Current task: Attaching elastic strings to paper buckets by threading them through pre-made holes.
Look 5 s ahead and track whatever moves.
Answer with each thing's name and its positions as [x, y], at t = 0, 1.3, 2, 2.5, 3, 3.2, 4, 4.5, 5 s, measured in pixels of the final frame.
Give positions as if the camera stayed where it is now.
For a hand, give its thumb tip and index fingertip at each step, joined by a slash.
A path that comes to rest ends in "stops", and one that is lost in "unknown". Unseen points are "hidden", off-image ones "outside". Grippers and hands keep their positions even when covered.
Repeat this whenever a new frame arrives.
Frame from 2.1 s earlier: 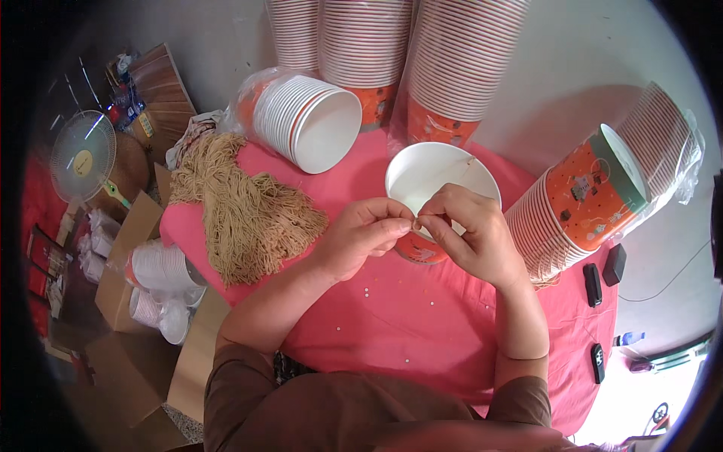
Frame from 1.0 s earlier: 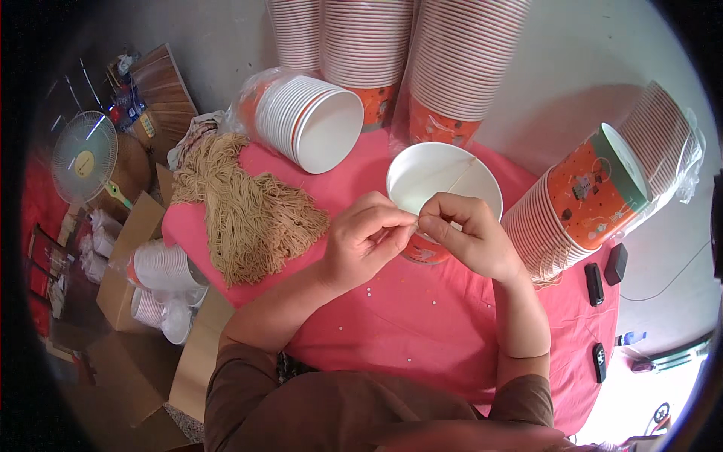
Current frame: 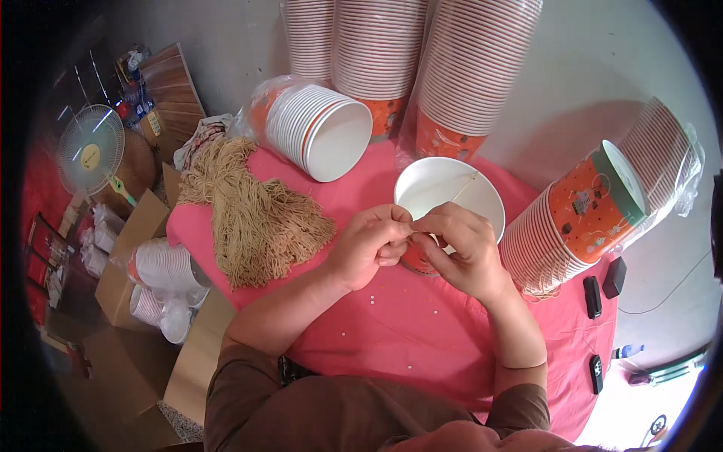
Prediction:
orange paper bucket: [447, 207] [442, 206] [432, 211] [430, 216] [435, 219] [438, 220] [431, 227] [431, 222] [698, 173]
tan elastic string: [452, 200] [426, 219] [451, 214] [435, 224] [464, 204] [468, 205] [465, 190] [434, 158] hidden
left hand: [403, 225]/[404, 226] [404, 223]/[403, 220] [413, 236]/[414, 226] [406, 238]/[402, 233] [397, 245]/[397, 239] [396, 250]/[401, 238] [368, 195]/[374, 186] [363, 170]/[384, 174] [401, 209]/[405, 210]
right hand: [419, 239]/[420, 228] [440, 226]/[448, 219] [426, 247]/[432, 231] [457, 231]/[455, 215] [504, 189]/[508, 184] [508, 189]/[512, 185] [506, 217]/[513, 207] [482, 247]/[502, 214] unknown

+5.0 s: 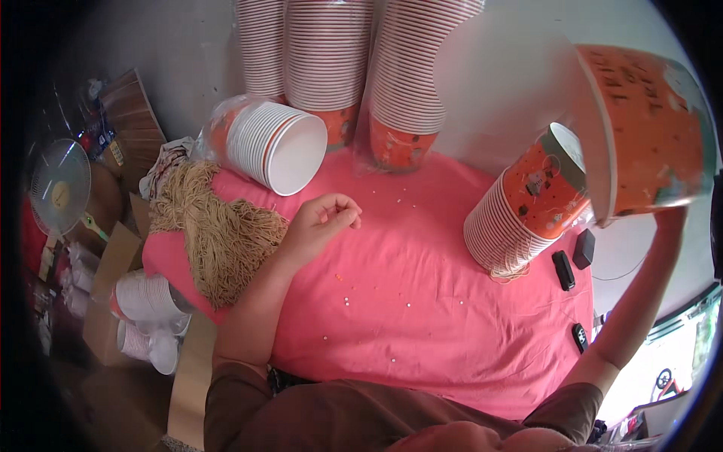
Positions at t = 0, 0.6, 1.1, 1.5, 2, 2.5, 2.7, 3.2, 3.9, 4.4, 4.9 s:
orange paper bucket: [642, 133] [575, 155] [546, 171] [540, 177] stops
orange paper bucket: [297, 155] [297, 155] [297, 155] [297, 155] [297, 155] [283, 159] [282, 163] [290, 171] [317, 172] [340, 180] [375, 185]
orange paper bucket: hidden hidden hidden hidden hidden [257, 154] [256, 157] [265, 151] [268, 153] [286, 166] [288, 164]
left hand: [351, 215]/[355, 216] [348, 223]/[352, 223] [350, 229]/[354, 229] [352, 230]/[356, 229] [268, 167]/[264, 162] [263, 178]/[254, 177] [257, 182]/[251, 182] [260, 189]/[254, 179] [287, 199]/[278, 159] [353, 230]/[351, 191] [314, 205]/[311, 193]
right hand: [679, 181]/[676, 165] [630, 128]/[623, 112] [600, 148]/[589, 147] [591, 155]/[585, 152] [603, 162]/[612, 151] [397, 227]/[413, 207] [365, 260]/[372, 241] [363, 271]/[371, 259] [363, 254]/[356, 218] [361, 248]/[352, 211] [406, 200]/[400, 193]

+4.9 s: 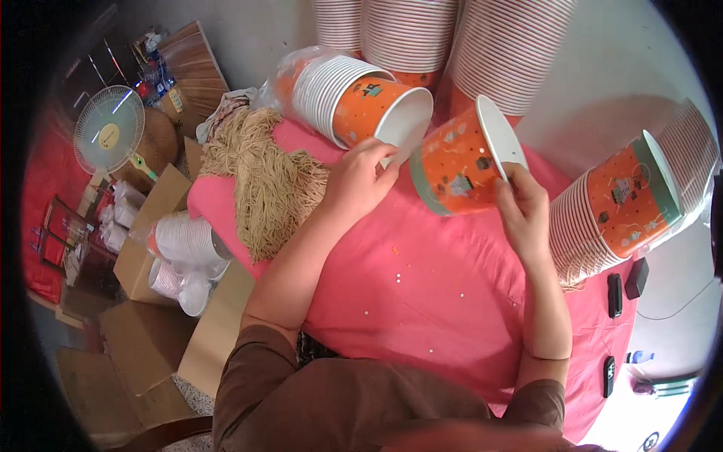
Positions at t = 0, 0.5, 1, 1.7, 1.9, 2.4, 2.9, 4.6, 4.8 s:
orange paper bucket: [467, 158] [482, 194] [481, 197] [482, 196] [483, 197] [493, 196] [489, 200] [495, 207] [495, 207]
tan elastic string: hidden hidden hidden hidden hidden [459, 238] [442, 230] [533, 232] [510, 239]
left hand: [395, 165]/[395, 153] [357, 162]/[354, 161] [319, 176]/[322, 176] [336, 166]/[335, 166] [393, 186]/[389, 185] [450, 247]/[451, 241] [442, 236]/[438, 229] [442, 233]/[446, 226] [436, 238]/[451, 237]
right hand: [496, 182]/[491, 173] [484, 243]/[481, 228] [470, 250]/[472, 227] [468, 248]/[472, 227] [469, 246]/[472, 225] [465, 239]/[479, 222] [474, 225]/[473, 221] [692, 238]/[688, 242] [692, 246]/[687, 263]

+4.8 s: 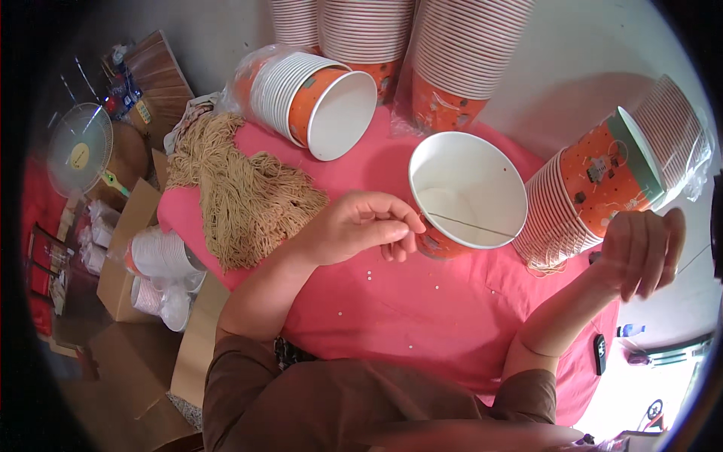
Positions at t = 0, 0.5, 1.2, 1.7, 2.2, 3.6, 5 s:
tan elastic string: [480, 228] [450, 255] [440, 237] [462, 230] [460, 220] [448, 224] [436, 255]
left hand: [403, 232]/[419, 229] [408, 229]/[414, 218] [373, 190]/[389, 193] [416, 200]/[423, 193] [406, 200]/[403, 194] [412, 198]/[415, 198] [422, 216]/[431, 213]
right hand: [680, 225]/[676, 243] [473, 244]/[479, 232] [469, 240]/[468, 238] [467, 218]/[462, 212] [460, 205]/[457, 199] [456, 209]/[456, 194] [442, 216]/[448, 211]

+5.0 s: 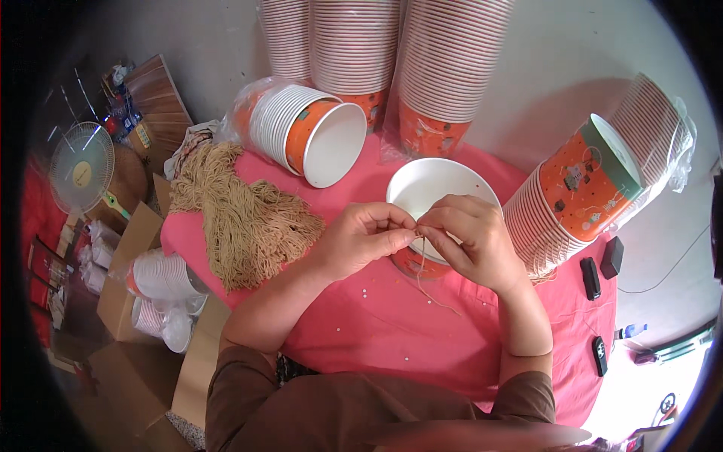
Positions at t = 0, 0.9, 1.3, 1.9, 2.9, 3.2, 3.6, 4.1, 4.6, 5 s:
tan elastic string: [421, 269] [418, 273] [419, 273] [426, 276] [430, 278] [429, 271] [430, 272] [436, 273] [424, 228] [419, 233]
left hand: [408, 235]/[416, 232] [408, 235]/[411, 229] [410, 240]/[413, 235] [408, 244]/[411, 238] [397, 225]/[402, 223] [395, 218]/[404, 221] [405, 226]/[413, 227] [406, 226]/[414, 226] [408, 223]/[414, 223] [405, 219]/[411, 219]
right hand: [425, 233]/[430, 228] [424, 234]/[424, 241] [424, 233]/[426, 242] [415, 240]/[434, 254] [415, 237]/[412, 220] [418, 239]/[412, 221] [422, 232]/[420, 222] [425, 225]/[427, 219] [433, 218]/[437, 214] [436, 215]/[442, 208]

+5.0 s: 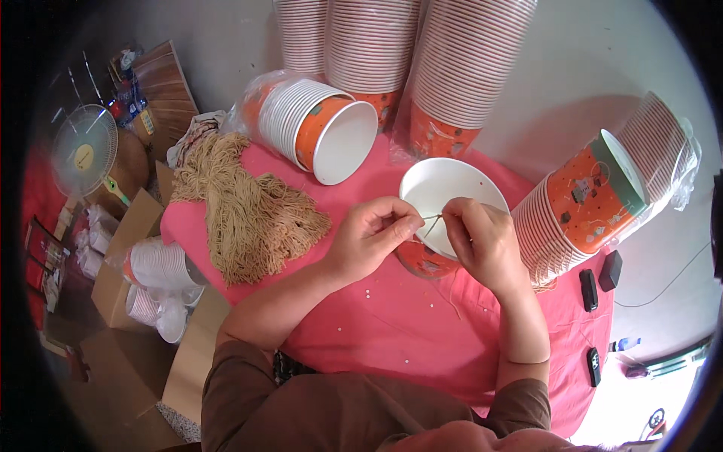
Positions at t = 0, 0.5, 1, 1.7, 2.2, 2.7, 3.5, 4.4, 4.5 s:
orange paper bucket: [448, 210] [448, 210] [448, 210] [448, 210] [448, 210] [448, 210] [451, 217] [430, 213] [427, 216]
tan elastic string: [427, 237] [438, 225] [431, 230] [427, 230] [432, 230] [429, 231] [472, 214] [453, 198] [455, 203]
left hand: [414, 222]/[420, 222] [426, 243]/[426, 245] [426, 240]/[429, 230] [418, 237]/[417, 228] [418, 238]/[421, 230] [419, 238]/[419, 231] [419, 248]/[416, 242] [372, 171]/[374, 166] [360, 167]/[364, 162]
right hand: [445, 220]/[452, 213] [449, 219]/[452, 209] [440, 244]/[441, 225] [440, 247]/[440, 230] [440, 245]/[442, 226] [437, 247]/[440, 229] [516, 197]/[523, 190] [503, 249]/[495, 228] [499, 249]/[491, 232]

